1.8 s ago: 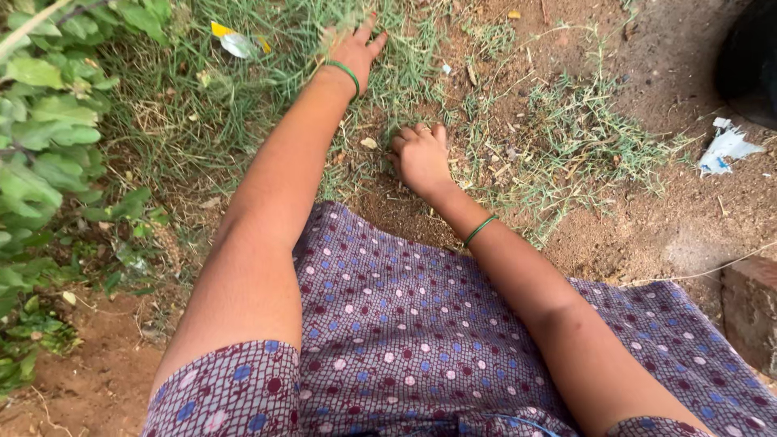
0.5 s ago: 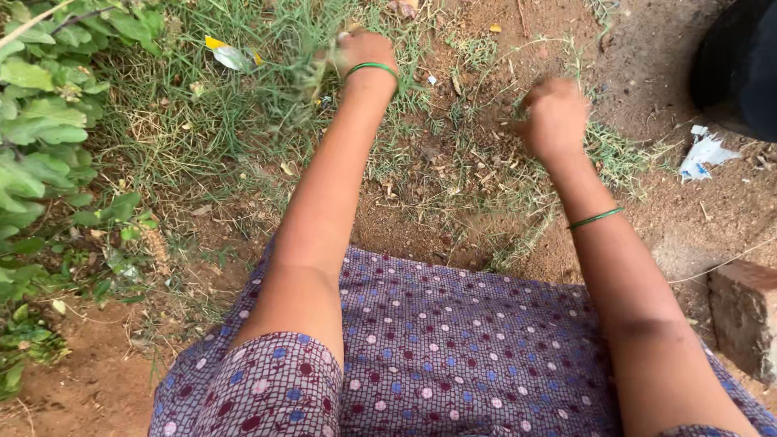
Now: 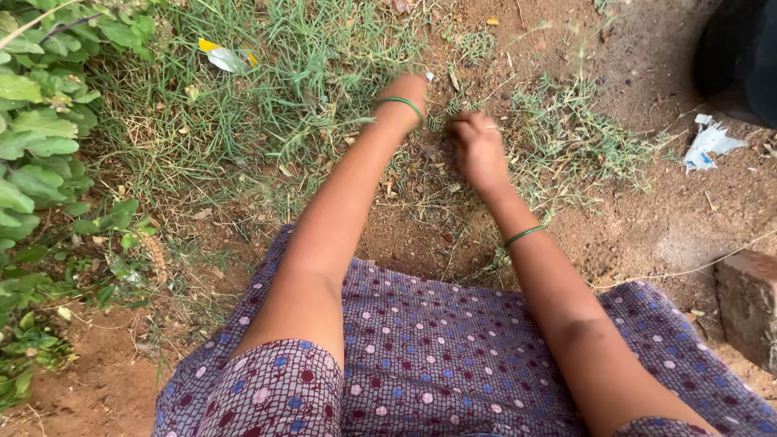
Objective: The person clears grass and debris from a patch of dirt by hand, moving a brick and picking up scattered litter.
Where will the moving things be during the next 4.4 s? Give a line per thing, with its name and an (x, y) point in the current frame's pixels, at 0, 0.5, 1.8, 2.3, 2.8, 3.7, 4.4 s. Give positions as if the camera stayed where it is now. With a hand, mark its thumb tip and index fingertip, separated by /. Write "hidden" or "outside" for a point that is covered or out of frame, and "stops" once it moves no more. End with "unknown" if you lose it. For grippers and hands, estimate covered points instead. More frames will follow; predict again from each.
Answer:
left hand: (414, 102)/(418, 92) (384, 82)/(378, 50) (379, 84)/(371, 66) (380, 91)/(377, 57) (371, 81)/(385, 54) (336, 80)/(298, 47) (328, 88)/(284, 55)
right hand: (452, 134)/(449, 128) (433, 130)/(441, 115) (446, 113)/(444, 104) (419, 101)/(433, 93) (417, 105)/(427, 108) (470, 76)/(472, 53) (446, 65)/(462, 58)

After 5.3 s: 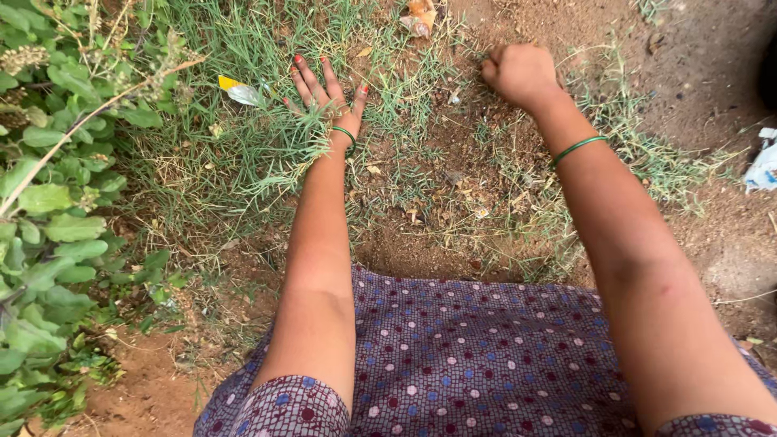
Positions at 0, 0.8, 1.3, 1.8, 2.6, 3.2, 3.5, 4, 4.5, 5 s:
left hand: (362, 88)/(321, 57) (361, 84)/(318, 54) (361, 74)/(319, 40) (360, 71)/(320, 38) (362, 71)/(320, 39) (395, 87)/(395, 85) (398, 108)/(405, 96) (394, 122)/(393, 102) (394, 122)/(395, 115) (399, 147)/(403, 131)
right hand: (489, 65)/(503, 73) (473, 114)/(481, 115) (503, 98)/(503, 93) (451, 77)/(447, 53) (430, 66)/(440, 67) (453, 156)/(464, 150) (449, 108)/(446, 102) (415, 118)/(416, 113) (419, 138)/(421, 125) (459, 200)/(447, 197)

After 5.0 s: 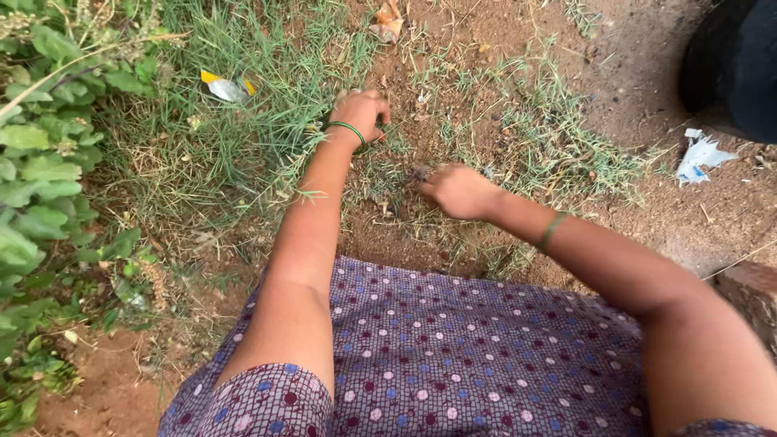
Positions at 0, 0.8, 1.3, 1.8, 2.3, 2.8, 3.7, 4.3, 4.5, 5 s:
left hand: (379, 141)/(382, 124) (393, 107)/(386, 106) (346, 89)/(350, 82) (364, 61)/(368, 40) (448, 137)/(448, 131) (444, 127)/(442, 126) (377, 157)/(425, 105) (392, 145)/(407, 134) (406, 123)/(421, 113) (397, 128)/(420, 99)
right hand: (441, 189)/(430, 187) (502, 125)/(526, 98) (564, 94)/(583, 99) (449, 153)/(447, 132) (470, 139)/(471, 123) (472, 132)/(480, 126) (398, 195)/(399, 176) (394, 197)/(403, 192) (396, 201)/(401, 199) (378, 195)/(379, 187)

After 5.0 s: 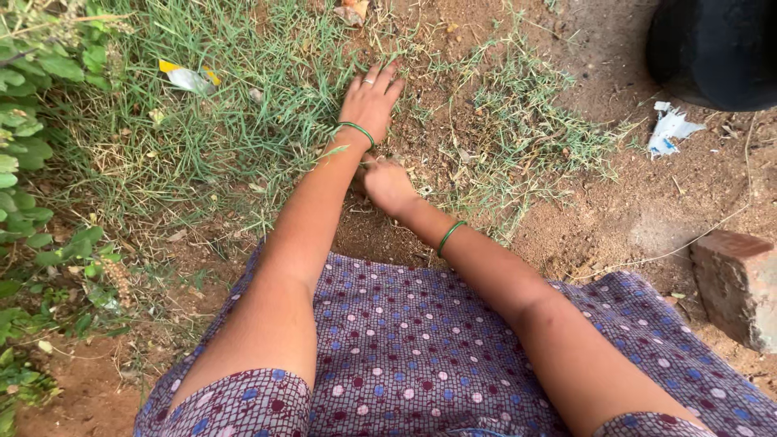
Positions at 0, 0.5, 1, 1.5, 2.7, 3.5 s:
pile of pulled green grass: (534, 124) (534, 124) (534, 124) (534, 124) (528, 160) (499, 229)
left hand: (378, 114)/(400, 81) (383, 116)/(394, 72) (381, 115)/(387, 74) (378, 104)/(387, 79) (378, 131)/(382, 94) (371, 131)/(370, 95)
right hand: (362, 184)/(363, 176) (363, 185)/(361, 181) (360, 215)/(366, 216) (489, 109)/(503, 81) (533, 172)/(515, 152) (483, 282)/(459, 248)

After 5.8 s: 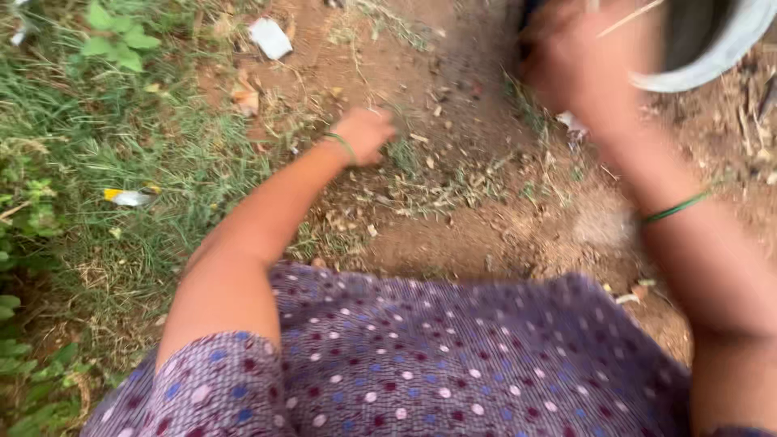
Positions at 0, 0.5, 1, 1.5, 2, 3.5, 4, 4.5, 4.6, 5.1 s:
left hand: (377, 164)/(385, 139) (375, 169)/(381, 161) (363, 147)/(362, 141) (351, 144)/(351, 140) (359, 134)/(354, 119) (352, 113)/(354, 106) unknown

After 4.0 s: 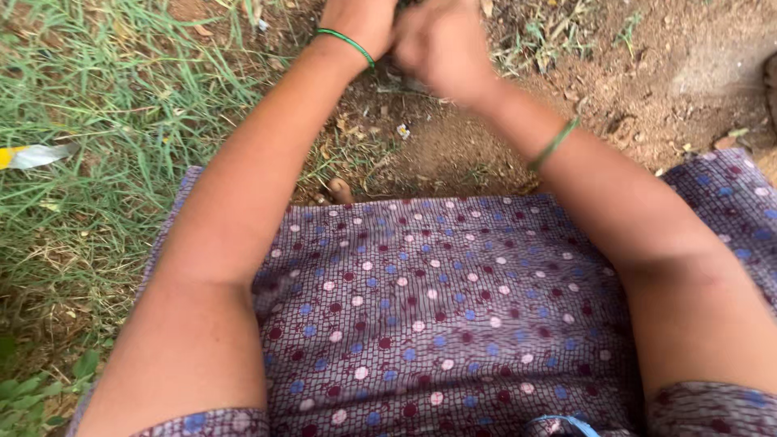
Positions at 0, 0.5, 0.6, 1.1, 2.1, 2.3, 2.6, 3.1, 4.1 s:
bunch of dry grass scraps: (450, 109) (450, 109) (450, 109) (450, 109) (450, 109) (450, 109) (490, 126) (469, 136) hidden
right hand: (394, 63)/(398, 60) (555, 33)/(553, 1) (531, 53)/(531, 42) (405, 93)/(424, 58) (535, 90)/(567, 42) (490, 51)/outside (485, 145)/(507, 84) (509, 154)/(495, 139) (633, 140)/(625, 109)

